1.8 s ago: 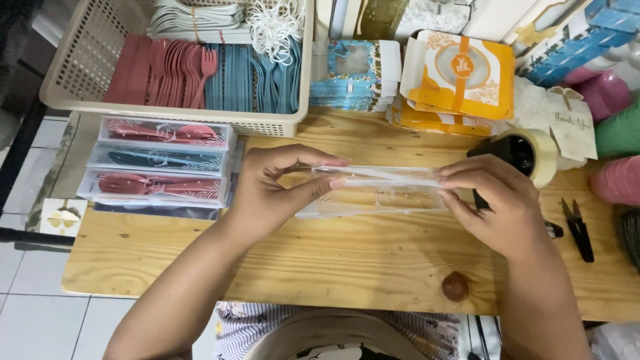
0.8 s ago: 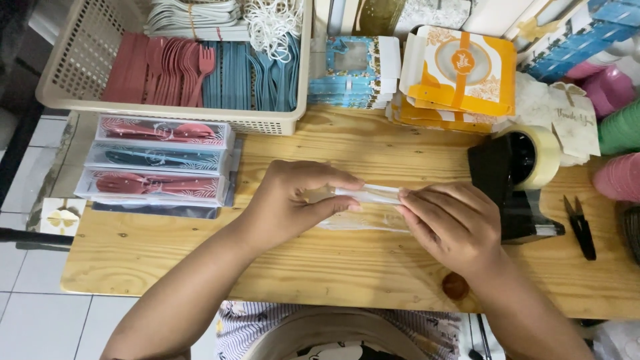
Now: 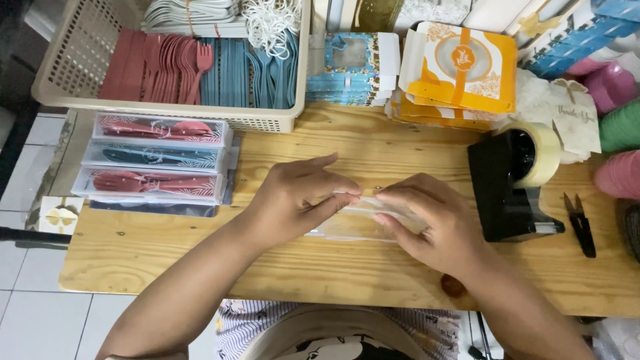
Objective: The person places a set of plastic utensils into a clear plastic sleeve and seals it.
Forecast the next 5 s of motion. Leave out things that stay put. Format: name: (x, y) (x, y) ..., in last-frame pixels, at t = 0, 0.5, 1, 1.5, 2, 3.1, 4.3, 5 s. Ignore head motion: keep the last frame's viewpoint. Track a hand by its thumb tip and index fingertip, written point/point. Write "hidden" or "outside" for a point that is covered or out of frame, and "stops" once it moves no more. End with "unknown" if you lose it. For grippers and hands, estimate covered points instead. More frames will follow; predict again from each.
clear plastic sleeve box: (362, 218) (363, 225) (365, 217) (346, 195) (357, 200) (355, 190) (349, 225) (349, 236)
left hand: (360, 197)/(366, 193) (356, 201)/(353, 201) (339, 196)/(337, 194) (306, 166)/(311, 167) (327, 174)/(323, 178) (307, 169)/(311, 169) (358, 196)/(355, 206) (358, 209)/(366, 209)
right hand: (382, 207)/(375, 198) (379, 199)/(373, 203) (380, 196)/(400, 198) (408, 169)/(415, 156) (392, 182)/(395, 181) (434, 172)/(427, 125) (397, 197)/(408, 160) (401, 198)/(399, 187)

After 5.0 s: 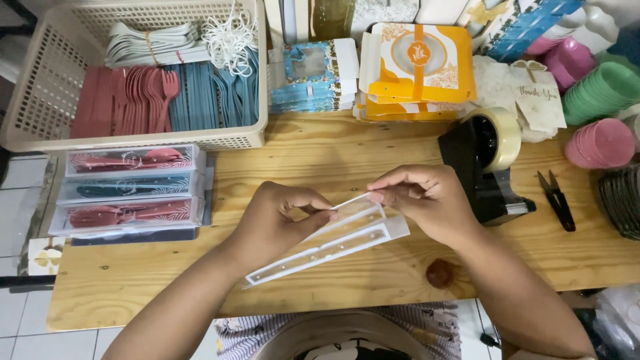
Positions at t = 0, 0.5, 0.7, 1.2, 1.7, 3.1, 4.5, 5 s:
clear plastic sleeve box: (326, 241) (328, 242) (326, 238) (318, 245) (324, 250) (340, 235) (352, 225) (358, 185)
left hand: (331, 214)/(338, 213) (331, 214)/(336, 211) (328, 216)/(335, 206) (336, 210)/(348, 207) (342, 222)/(346, 214) (342, 202)/(342, 210) (338, 204)/(323, 198) (293, 167)/(278, 164)
right hand: (374, 198)/(371, 187) (372, 202)/(367, 189) (376, 203)/(368, 184) (375, 211)/(366, 183) (369, 212)/(368, 195) (365, 211)/(369, 192) (381, 191)/(380, 197) (416, 153)/(418, 160)

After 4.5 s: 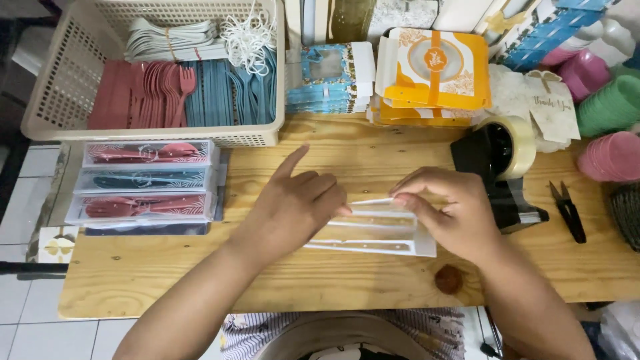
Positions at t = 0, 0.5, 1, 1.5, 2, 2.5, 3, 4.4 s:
clear plastic sleeve box: (365, 227) (372, 188) (319, 163) (334, 163) (330, 170) (336, 208) (334, 222) (354, 234)
left hand: (351, 206)/(336, 200) (308, 168)/(293, 164) (315, 168)/(304, 128) (349, 189)/(316, 140) (350, 191)/(334, 147) (334, 191)/(333, 161) (334, 221)/(341, 191) (337, 221)/(347, 225)
right hand: (395, 194)/(393, 201) (431, 158)/(433, 165) (382, 184)/(382, 174) (378, 181)/(371, 161) (370, 214)/(360, 168) (370, 198)/(349, 180) (353, 234)/(360, 216) (383, 240)/(367, 229)

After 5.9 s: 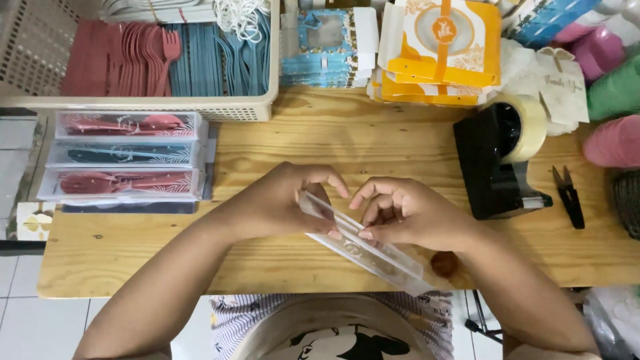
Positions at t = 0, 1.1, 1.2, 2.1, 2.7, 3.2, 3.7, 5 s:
clear plastic sleeve box: (362, 246) (355, 253) (362, 245) (372, 219) (392, 184) (399, 186) (390, 199) (389, 200)
left hand: (335, 233)/(356, 198) (337, 234)/(344, 211) (337, 233)/(346, 201) (312, 247)/(367, 206) (330, 195)/(361, 183) (326, 204)/(353, 195) (330, 218)/(350, 203) (323, 225)/(352, 215)
right hand: (364, 237)/(354, 211) (362, 245)/(353, 213) (365, 237)/(356, 205) (385, 234)/(372, 218) (400, 204)/(401, 201) (416, 210)/(429, 227) (406, 209)/(427, 219) (408, 215)/(450, 237)

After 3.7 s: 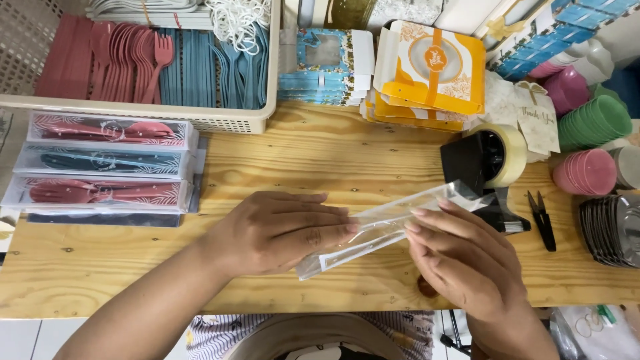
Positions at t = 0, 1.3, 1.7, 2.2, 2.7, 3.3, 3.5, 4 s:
clear plastic sleeve box: (390, 227) (389, 228) (386, 229) (376, 236) (370, 237) (390, 174) (395, 142) (356, 189)
left hand: (330, 244)/(350, 230) (325, 252)/(353, 242) (325, 256)/(354, 246) (330, 258)/(352, 246) (322, 247)/(346, 233) (343, 221)/(357, 216) (369, 239)/(377, 222) (362, 239)/(340, 196)
right hand: (402, 235)/(427, 249) (405, 242)/(447, 268) (404, 242)/(445, 272) (395, 242)/(437, 268) (399, 245)/(416, 236) (395, 195)/(388, 189) (398, 173)/(386, 169) (363, 223)/(358, 214)

